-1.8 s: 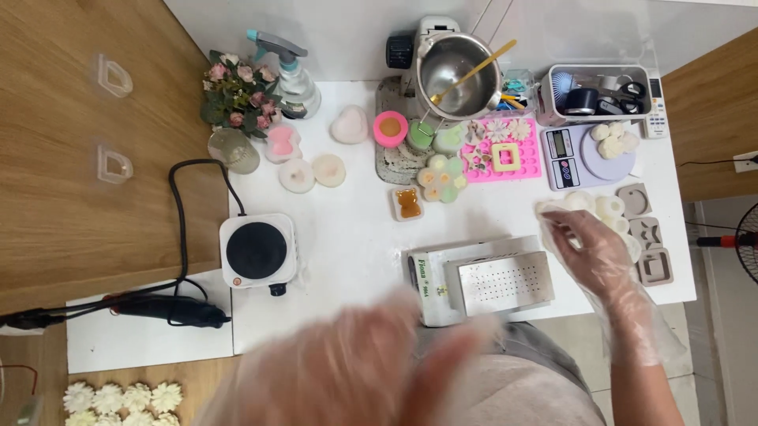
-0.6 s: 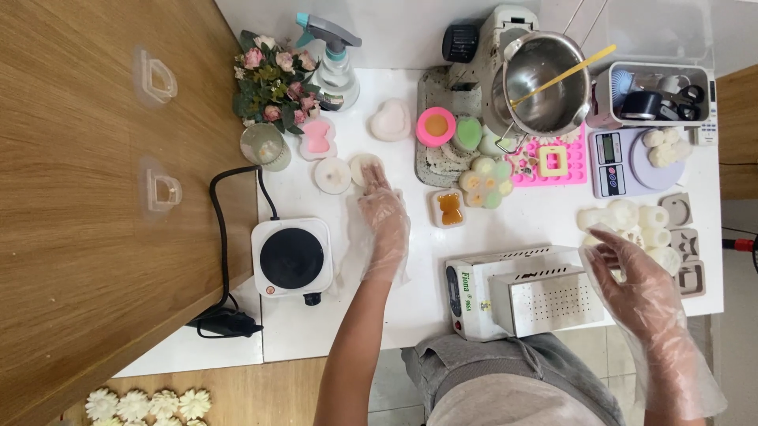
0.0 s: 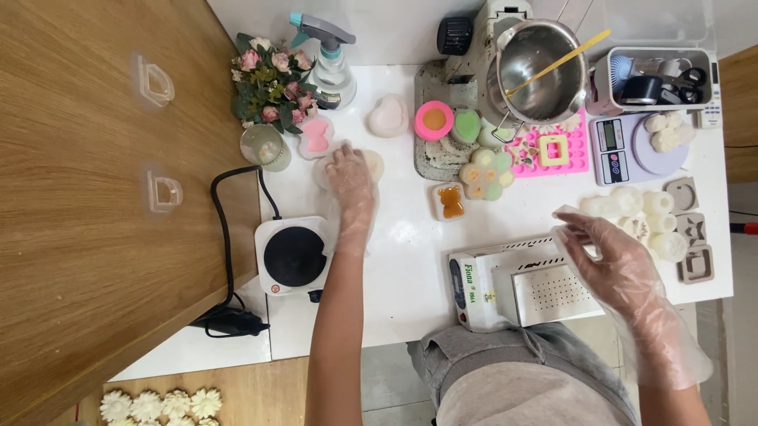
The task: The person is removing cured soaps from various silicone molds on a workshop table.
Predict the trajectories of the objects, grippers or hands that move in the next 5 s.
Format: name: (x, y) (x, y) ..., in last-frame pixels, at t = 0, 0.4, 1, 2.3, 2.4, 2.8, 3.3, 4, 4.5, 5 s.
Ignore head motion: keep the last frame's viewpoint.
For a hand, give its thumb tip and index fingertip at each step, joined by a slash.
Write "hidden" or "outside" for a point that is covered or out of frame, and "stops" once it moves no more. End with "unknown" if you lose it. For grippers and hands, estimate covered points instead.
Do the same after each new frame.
cream round silicone mold: (368, 167) (367, 165) (419, 193) (590, 301) (589, 300) (530, 291) (526, 275) (552, 303) (539, 300) (630, 285)
pale pink flower soap: hidden hidden hidden hidden hidden (527, 288) (526, 272) (548, 303) (538, 301) (605, 293)
left hand: (359, 169)/(352, 150) (380, 181)/(357, 143) (438, 214)/(410, 171) (561, 334)/(595, 281) (551, 333)/(589, 281) (546, 303)/(522, 253) (535, 283)/(508, 239) (568, 305)/(542, 259) (548, 309)/(528, 255) (682, 298)/(622, 221)
right hand: (558, 240)/(561, 213) (516, 264)/(512, 242) (552, 270)/(545, 265) (590, 347)/(562, 340) (592, 345)/(561, 337) (606, 334)/(586, 331) (660, 289)/(635, 289) (674, 279)/(648, 287) (638, 279)/(615, 276) (634, 261)/(593, 244)

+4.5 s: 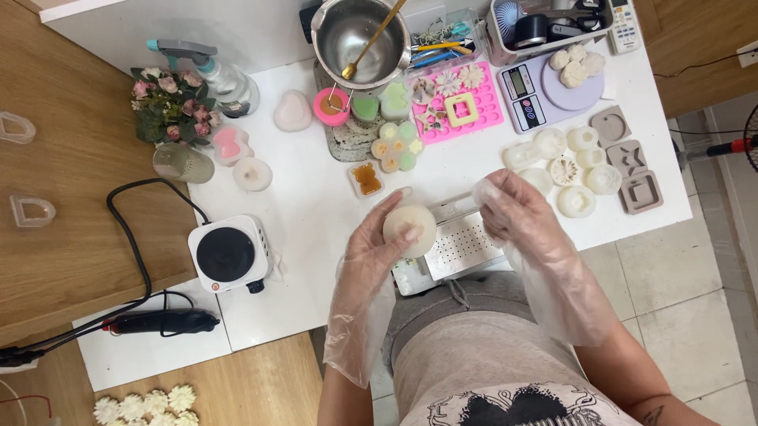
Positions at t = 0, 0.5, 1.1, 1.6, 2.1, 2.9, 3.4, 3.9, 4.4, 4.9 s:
cream round silicone mold: (410, 230) (444, 192) (512, 175) (511, 173) (487, 156) (482, 150) (434, 160) (453, 158) (461, 186) (486, 191)
pale pink flower soap: (410, 231) (450, 207) (513, 171) (511, 171) (489, 152) (482, 149) (434, 163) (453, 156) (462, 186) (486, 191)
left hand: (413, 234)/(400, 193) (450, 188)/(406, 137) (495, 156)/(494, 167) (472, 192)/(480, 147) (470, 173)/(454, 149) (449, 130)/(443, 122) (416, 158)/(409, 146) (418, 143)/(432, 141) (457, 152)/(445, 165) (477, 154)/(468, 180)
right hand: (485, 190)/(479, 194) (453, 172)/(440, 168) (544, 155)/(502, 145) (553, 150)/(509, 159) (546, 149)/(497, 156) (525, 117)/(481, 148) (500, 136)/(475, 165) (479, 151)/(460, 137) (470, 166)/(468, 163) (520, 175)/(504, 167)

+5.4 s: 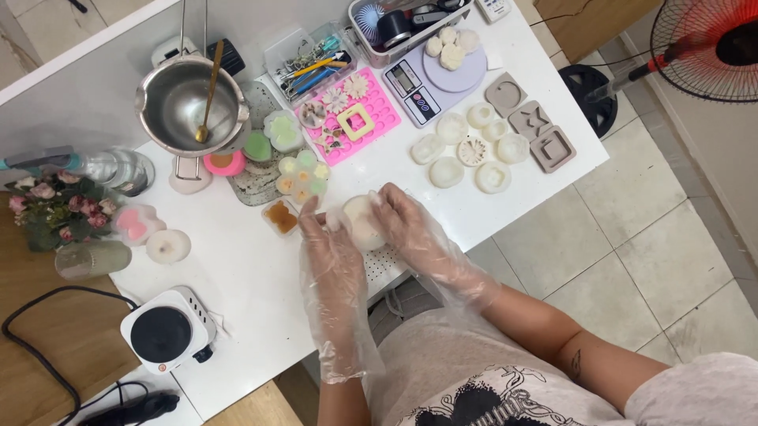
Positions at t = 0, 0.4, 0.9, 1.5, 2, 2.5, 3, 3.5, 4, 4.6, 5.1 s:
cream round silicone mold: (362, 221) (357, 227) (348, 236) (349, 245) (351, 257) (348, 253) (342, 251) (353, 240) (336, 241) (331, 231) (319, 233)
pale pink flower soap: (364, 221) (357, 227) (348, 237) (348, 248) (348, 261) (343, 250) (329, 240) (338, 232) (337, 262) (337, 250) (318, 228)
left hand: (337, 209)/(327, 195) (328, 208)/(351, 213) (306, 216)/(332, 212) (294, 228)/(339, 229) (293, 237)/(329, 229) (322, 252)/(308, 213) (297, 246)/(330, 226) (298, 244)/(324, 224) (297, 250)/(311, 225) (306, 241)/(311, 217) (295, 232)/(313, 214)
right hand: (371, 202)/(374, 211) (362, 203)/(371, 208) (354, 204)/(347, 228) (364, 204)/(349, 228) (364, 212)/(337, 238) (363, 215)/(333, 228) (378, 245)/(348, 219) (375, 242)/(358, 211) (373, 252)/(347, 221) (358, 248)/(337, 218) (332, 225)/(320, 201)

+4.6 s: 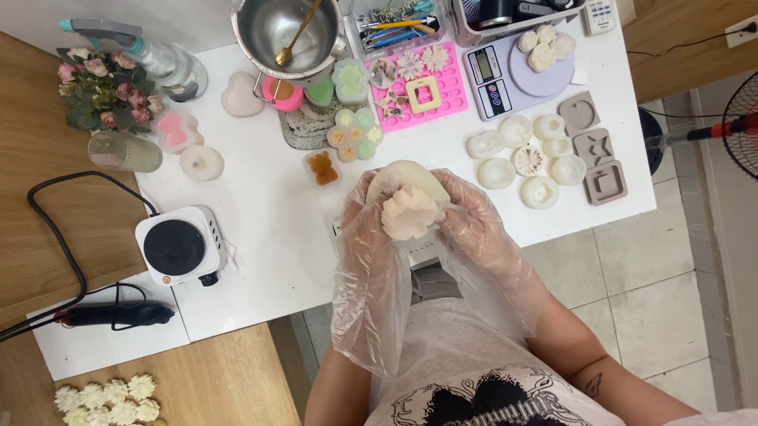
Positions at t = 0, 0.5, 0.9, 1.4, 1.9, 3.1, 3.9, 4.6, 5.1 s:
cream round silicone mold: (409, 193) (390, 191) (396, 183) (385, 184) (386, 180) (325, 184) (334, 195) (343, 200) (345, 199)
pale pink flower soap: (409, 213) (391, 186) (393, 181) (425, 188) (434, 182) (538, 154) (576, 93) (549, 83) (551, 78)
left hand: (382, 195)/(385, 174) (367, 183)/(382, 171) (368, 179)/(380, 162) (385, 173)/(380, 171) (368, 163)/(376, 167) (316, 190)/(320, 192) (327, 196)/(322, 201) (333, 196)/(327, 203) (336, 195)/(327, 205)
right hand: (441, 216)/(415, 182) (416, 186)/(402, 159) (424, 209)/(442, 147) (419, 223)/(427, 165) (430, 211)/(440, 153) (500, 177)/(554, 129) (554, 103)/(586, 76) (531, 86)/(560, 72) (528, 85)/(565, 67)

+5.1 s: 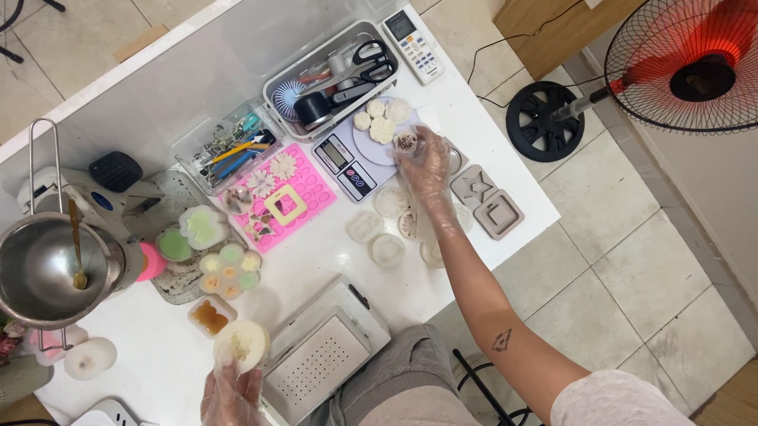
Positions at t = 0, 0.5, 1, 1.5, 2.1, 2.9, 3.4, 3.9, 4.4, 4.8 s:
cream round silicone mold: (242, 347) (239, 347) (241, 344) (246, 341) (249, 342) (249, 342) (388, 303) (479, 237) (493, 254) (493, 254)
pale pink flower soap: (406, 143) (405, 148) (363, 146) (369, 139) (370, 146) stops
left hand: (222, 357)/(228, 357) (223, 357)/(229, 358) (224, 353)/(231, 355) (230, 348)/(236, 353) (234, 348)/(239, 350) (233, 353)/(241, 342) (371, 305)/(369, 287) (380, 331)/(381, 317) (436, 370)/(414, 355) (393, 389)/(389, 393)
right hand: (389, 156)/(417, 126) (393, 166)/(409, 133) (356, 160)/(366, 135) (357, 154)/(378, 125) (356, 159)/(391, 117) (408, 130)/(429, 107) (402, 306)/(399, 276) (486, 240)/(483, 238) (432, 233)/(458, 206) (332, 220)/(331, 208)

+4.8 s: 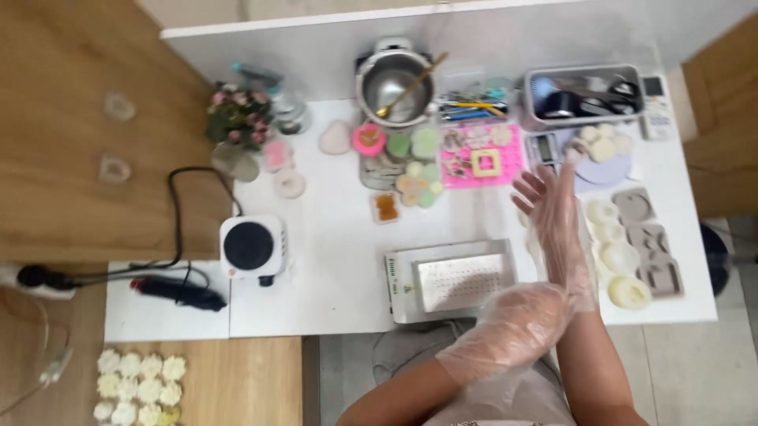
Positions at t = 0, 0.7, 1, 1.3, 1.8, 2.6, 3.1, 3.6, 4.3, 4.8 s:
white round silicone mold: (288, 183) (288, 183) (298, 181) (338, 195) (430, 239) (499, 217) (491, 308) (473, 334) (475, 201) (485, 196)
left hand: (571, 305)/(551, 313) (313, 176)/(270, 165) (320, 185)/(282, 180) (356, 214)/(321, 172) (428, 269)/(425, 205) (471, 223)/(439, 180) (475, 171)/(389, 135) (431, 157)/(379, 122) (466, 181)/(464, 176) (473, 181)/(475, 182)

